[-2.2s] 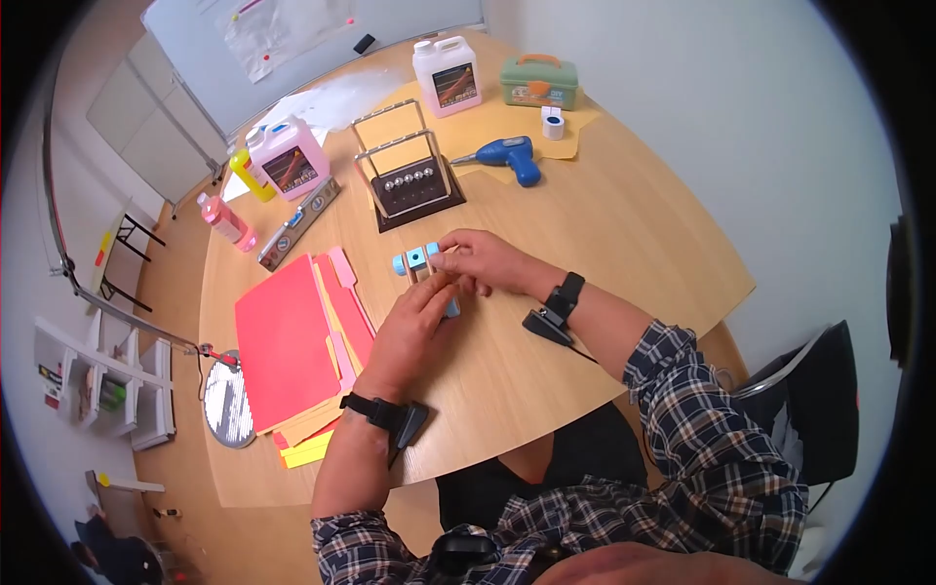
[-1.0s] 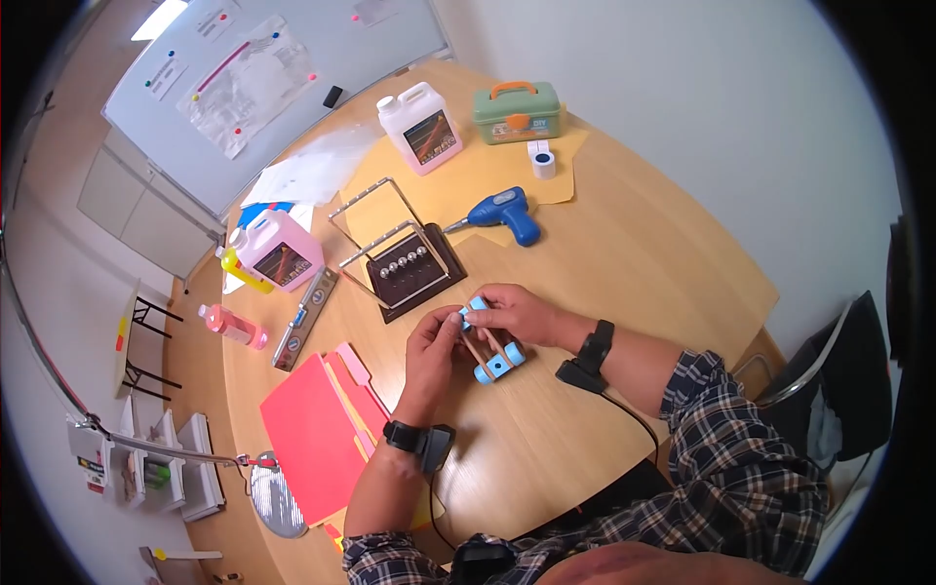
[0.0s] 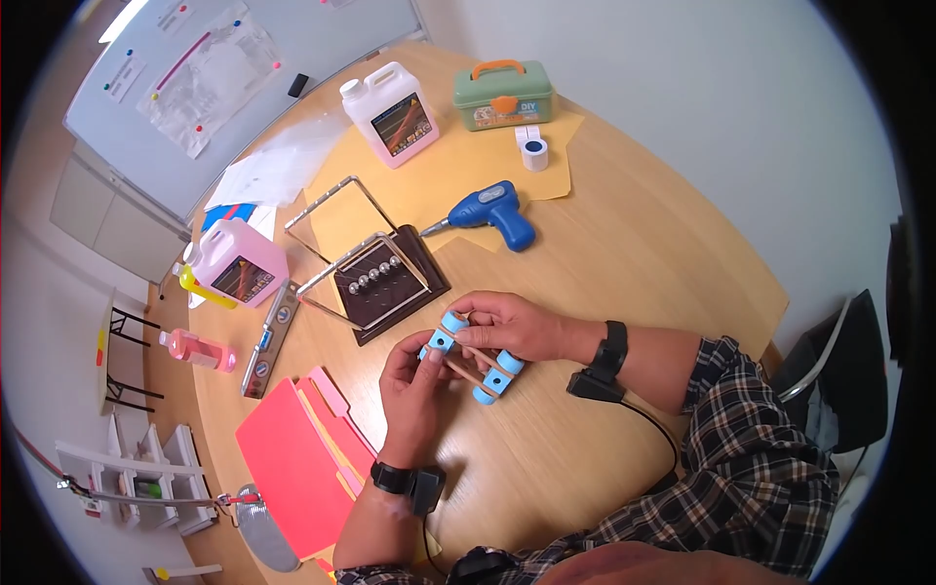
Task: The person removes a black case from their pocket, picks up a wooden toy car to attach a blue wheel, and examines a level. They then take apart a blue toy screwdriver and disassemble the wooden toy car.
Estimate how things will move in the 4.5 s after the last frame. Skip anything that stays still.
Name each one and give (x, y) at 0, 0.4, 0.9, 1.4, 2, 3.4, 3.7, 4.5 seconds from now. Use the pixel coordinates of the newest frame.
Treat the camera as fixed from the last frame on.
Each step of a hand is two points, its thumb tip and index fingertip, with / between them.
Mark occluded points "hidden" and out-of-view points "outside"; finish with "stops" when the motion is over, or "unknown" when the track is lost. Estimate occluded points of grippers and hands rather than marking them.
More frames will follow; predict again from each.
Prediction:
wooden toy car with blue wheels: (469, 361) (471, 359) (474, 362) (479, 364) (469, 368) (450, 381) (450, 380) (460, 378)
left hand: (435, 353)/(434, 336) (436, 356)/(432, 328) (425, 350)/(437, 334) (459, 370)/(440, 336) (442, 364)/(434, 338) (415, 360)/(431, 338) (413, 356)/(429, 337) (425, 363)/(431, 340)
right hand: (461, 333)/(447, 328) (463, 329)/(452, 326) (467, 328)/(446, 318) (463, 335)/(456, 339) (467, 344)/(442, 318) (474, 341)/(457, 339) (476, 345)/(461, 344) (471, 341)/(457, 330)

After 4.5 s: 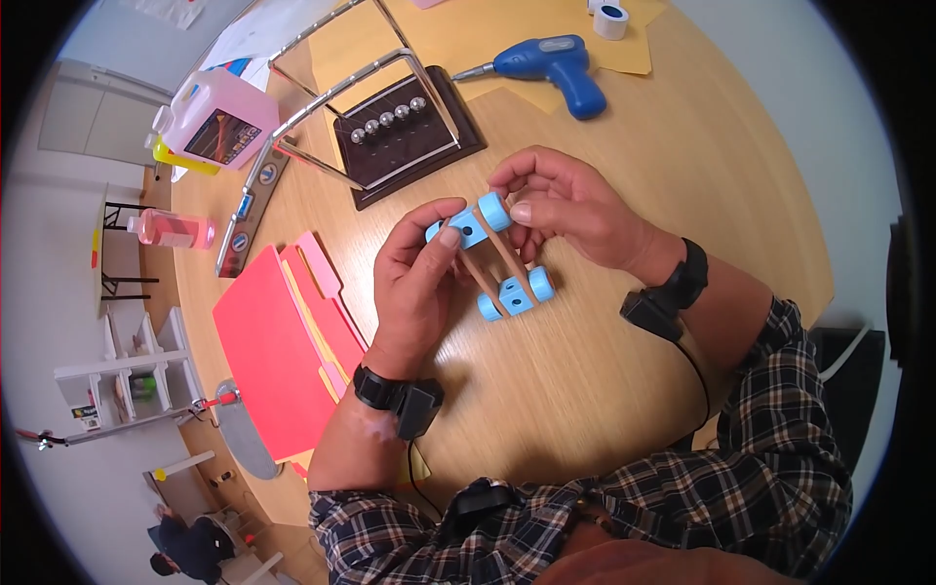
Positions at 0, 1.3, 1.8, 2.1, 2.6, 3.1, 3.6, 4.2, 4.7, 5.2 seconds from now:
wooden toy car with blue wheels: (493, 260) (507, 276) (505, 278) (506, 279) (503, 282) (489, 277) (489, 289) (481, 298) (501, 290) (488, 273)
left hand: (446, 234)/(457, 203) (503, 266)/(472, 202) (503, 267)/(475, 215) (500, 267)/(474, 214) (497, 269)/(482, 223) (467, 251)/(458, 214) (452, 238)/(487, 225) (446, 252)/(493, 205) (473, 257)/(472, 190) (464, 246)/(447, 191)
right hand: (519, 208)/(495, 192) (505, 236)/(486, 209) (506, 209)/(494, 205) (504, 227)/(486, 213) (501, 226)/(501, 230) (505, 240)/(477, 209) (509, 239)/(486, 218) (506, 251)/(492, 233) (505, 243)/(496, 229) (506, 230)/(481, 216)

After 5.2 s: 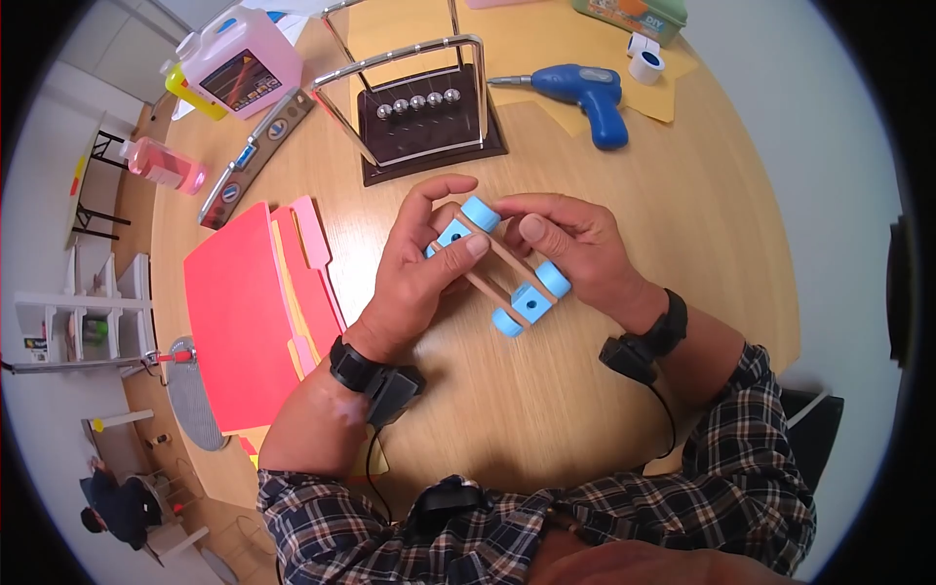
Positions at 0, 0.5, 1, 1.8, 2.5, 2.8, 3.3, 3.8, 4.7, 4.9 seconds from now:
wooden toy car with blue wheels: (496, 269) (483, 228) (480, 227) (483, 200) (483, 205) (488, 205) (489, 207) (476, 205) (477, 180) (481, 178)
left hand: (483, 237)/(471, 183) (459, 219)/(443, 166) (454, 216)/(436, 166) (460, 185)/(452, 155) (448, 189)/(455, 178) (453, 177)/(466, 178) (438, 174)/(458, 179) (430, 175)/(439, 174) (454, 190)/(438, 148) (489, 205)/(440, 148)
right hand: (522, 232)/(498, 214) (519, 228)/(503, 192) (521, 230)/(496, 201) (499, 198)/(485, 182) (493, 199)/(484, 189) (499, 193)/(486, 192) (497, 178)/(500, 203) (510, 189)/(495, 189) (526, 166)/(505, 157) (531, 165)/(510, 155)

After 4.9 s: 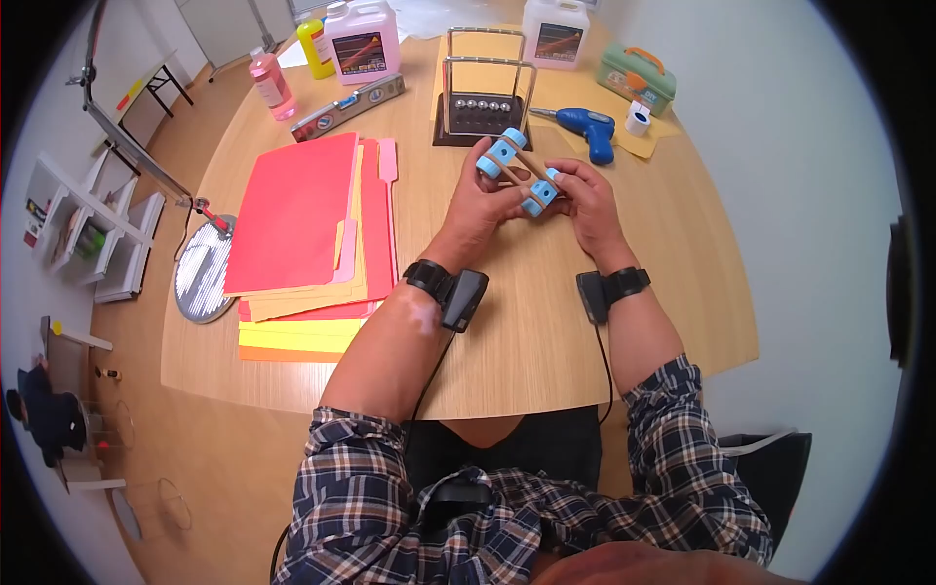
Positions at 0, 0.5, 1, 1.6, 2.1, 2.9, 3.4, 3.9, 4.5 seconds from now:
wooden toy car with blue wheels: (522, 173) (520, 166) (527, 174) (538, 188) (537, 196) (541, 207) (532, 207) (538, 207) (529, 212)
left hand: (523, 186)/(500, 143) (527, 189)/(506, 140) (520, 193)/(511, 146) (517, 199)/(530, 177) (518, 213)/(539, 194) (519, 227)/(516, 167) (515, 232)/(515, 175) (529, 232)/(528, 189) (525, 224)/(517, 200)
right hand: (559, 174)/(546, 166) (548, 182)/(540, 170) (546, 198)/(534, 175) (556, 183)/(545, 171) (568, 178)/(559, 172) (575, 184)/(567, 178) stops

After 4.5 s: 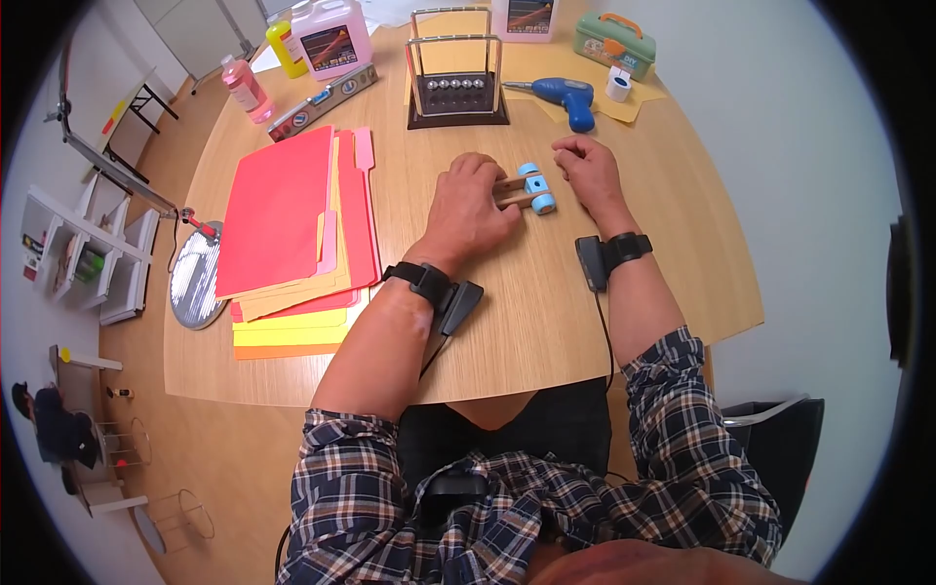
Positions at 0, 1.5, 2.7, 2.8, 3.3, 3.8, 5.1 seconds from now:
wooden toy car with blue wheels: (513, 192) (502, 185) (503, 210) (504, 208) (505, 215) (477, 172) (513, 142)
left hand: (510, 204)/(499, 180) (501, 197)/(491, 174) (511, 188)/(501, 163) (511, 189)/(499, 164) (507, 188)/(490, 176) (463, 162)/(429, 151) (291, 108)/(278, 105)
right hand: (558, 153)/(554, 150) (556, 153)/(552, 149) (543, 140)/(540, 158) (541, 141)/(539, 160) (540, 142)/(540, 162) (546, 137)/(544, 157) (523, 176)/(520, 152)

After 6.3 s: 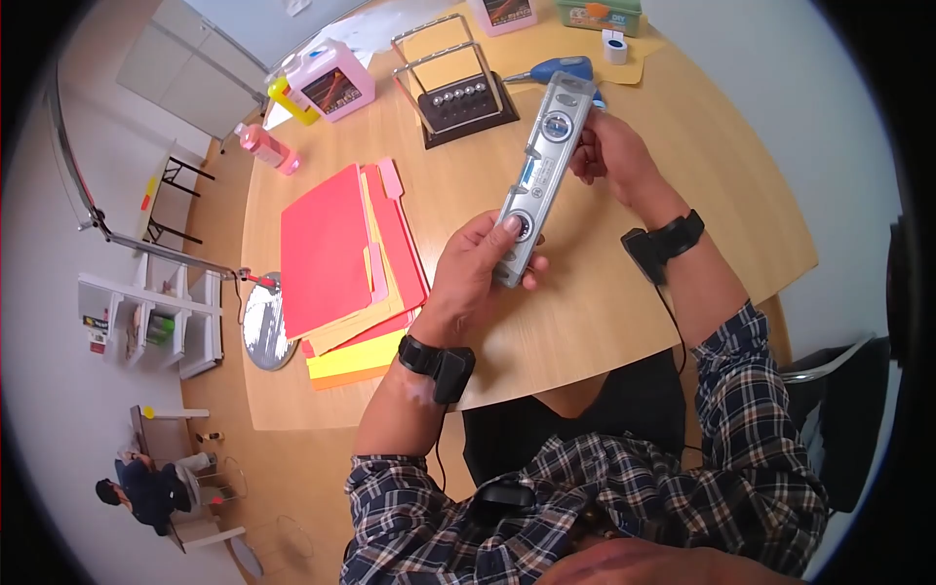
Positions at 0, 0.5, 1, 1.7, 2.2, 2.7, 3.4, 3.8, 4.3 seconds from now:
silver spirit level: (543, 175) (536, 209) (524, 203) (517, 204) (506, 205) (513, 218) (503, 206) stops
left hand: (511, 217)/(528, 225) (505, 242)/(518, 243) (482, 232)/(497, 214) (477, 230)/(483, 212) (477, 240)/(470, 220) (487, 263)/(468, 215) (470, 233)/(459, 220) (462, 217)/(452, 204) (412, 204)/(411, 196)
right hand: (583, 99)/(564, 134) (580, 117)/(567, 143) (573, 125)/(568, 151) (566, 132)/(560, 155) (553, 155)/(554, 173) (556, 209)/(546, 183) (555, 197)/(552, 180) (547, 198)/(554, 184) (559, 202)/(553, 172)

